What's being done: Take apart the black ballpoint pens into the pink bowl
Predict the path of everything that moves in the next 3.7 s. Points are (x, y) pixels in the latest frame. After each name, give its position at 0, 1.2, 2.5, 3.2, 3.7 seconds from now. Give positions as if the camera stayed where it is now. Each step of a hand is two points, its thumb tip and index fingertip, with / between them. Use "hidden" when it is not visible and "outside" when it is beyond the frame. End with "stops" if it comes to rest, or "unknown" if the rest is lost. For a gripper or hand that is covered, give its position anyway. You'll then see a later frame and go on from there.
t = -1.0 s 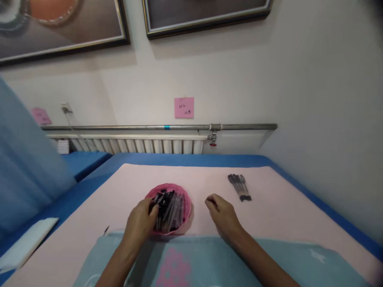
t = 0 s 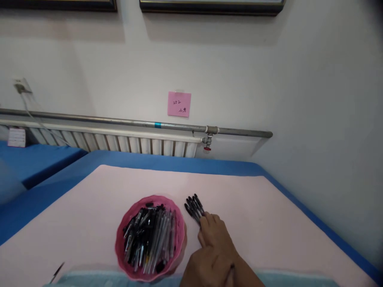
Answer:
bunch of black pens: (196, 209) (201, 217) stops
black pen with clear barrel: hidden (186, 239) (187, 245) stops
left hand: (228, 267)/(235, 273) (145, 192)/(148, 196) (174, 210)/(173, 213) (175, 211)/(174, 214) (161, 203)/(159, 209)
right hand: (204, 229)/(199, 224) (190, 241)/(188, 255) (190, 238)/(188, 258) (188, 241)/(186, 257) (189, 248)/(187, 256)

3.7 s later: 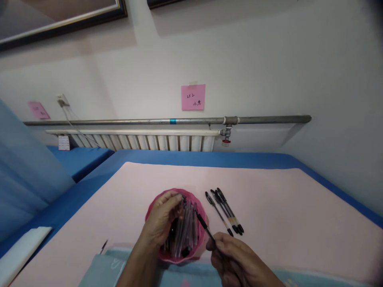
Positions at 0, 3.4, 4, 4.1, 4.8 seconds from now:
black pen with clear barrel: (212, 238) hidden (224, 263) (226, 264) outside
white tissue: (24, 249) outside hidden hidden hidden
left hand: (183, 195)/(182, 201) outside outside outside outside

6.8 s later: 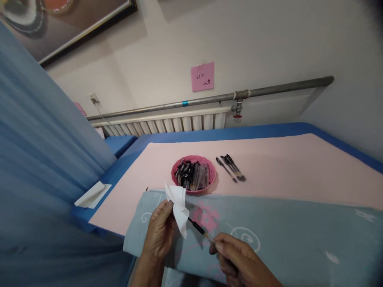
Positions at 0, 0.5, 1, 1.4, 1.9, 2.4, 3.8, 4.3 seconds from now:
black pen with clear barrel: (210, 238) (210, 239) (210, 236) (213, 232) hidden hidden (214, 229) (215, 228)
white tissue: (179, 207) (170, 206) (159, 203) (174, 211) (201, 229) (183, 184) (194, 206) (196, 205)
black ink refill: (190, 220) (185, 218) (172, 213) (185, 237) (197, 264) (183, 207) (199, 239) (203, 235)
left hand: (173, 200)/(175, 201) (168, 204)/(167, 200) (157, 201)/(155, 195) (169, 208)/(168, 209) (196, 216)/(198, 218) (181, 178)/(180, 185) (190, 199)/(191, 194) (191, 201)/(190, 203)
right hand: (213, 240)/(214, 254) (213, 241)/(216, 256) (214, 234)/(214, 250) (216, 228)/(215, 243) (204, 230)/(200, 238) (216, 228)/(217, 243) (208, 245)/(212, 247) (207, 241)/(211, 251)

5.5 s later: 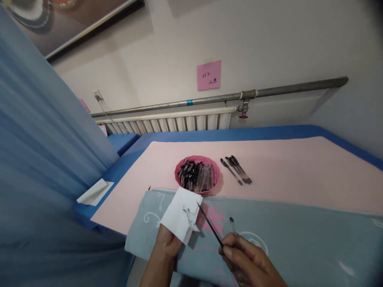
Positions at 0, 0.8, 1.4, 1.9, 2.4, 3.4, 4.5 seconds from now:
black pen with clear barrel: (235, 230) (219, 240) (221, 237) (223, 238) (222, 233) (240, 237) (239, 228)
white tissue: hidden (201, 221) (198, 216) (198, 215) (198, 216) (175, 204) (182, 213)
black ink refill: (211, 226) (209, 246) (212, 241) (212, 238) (210, 239) (211, 226) (211, 223)
right hand: (221, 244)/(225, 257) (213, 251)/(217, 263) (214, 244)/(219, 257) (214, 241)/(215, 251) (211, 241)/(217, 255) (223, 238)/(230, 257) (221, 235)/(227, 252)

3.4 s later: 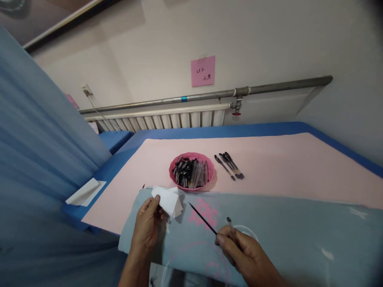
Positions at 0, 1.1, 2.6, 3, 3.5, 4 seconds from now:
black pen with clear barrel: (233, 230) (231, 222) (227, 224) (228, 219) (230, 222) (229, 222)
white tissue: (169, 201) (175, 210) (175, 210) (178, 211) (177, 205) (178, 206)
left hand: (162, 195)/(159, 206) (156, 199)/(153, 192) (194, 215)/(195, 218) (164, 207)/(159, 200) (172, 195)/(165, 187) (169, 200)/(171, 193)
right hand: (217, 232)/(223, 250) (215, 229)/(220, 245) (212, 234)/(214, 241) stops

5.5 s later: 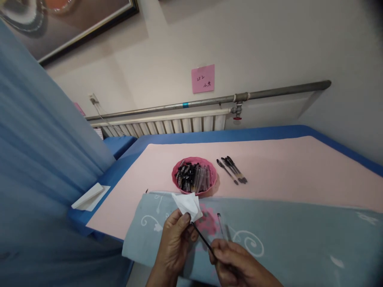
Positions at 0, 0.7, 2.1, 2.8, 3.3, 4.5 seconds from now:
black pen with clear barrel: (222, 227) (215, 251) hidden hidden hidden (231, 169)
white tissue: (188, 206) (187, 205) (167, 202) (228, 157) (224, 159) (208, 154)
left hand: (191, 211)/(190, 214) (190, 208)/(187, 215) (169, 202)/(167, 204) (229, 156)/(231, 158) (224, 159)/(227, 161) (204, 156)/(204, 156)
right hand: (210, 246)/(213, 256) (212, 252)/(215, 261) (206, 184)/(205, 188) (234, 167)/(227, 171) (228, 171)/(226, 187) (232, 167)/(225, 183)

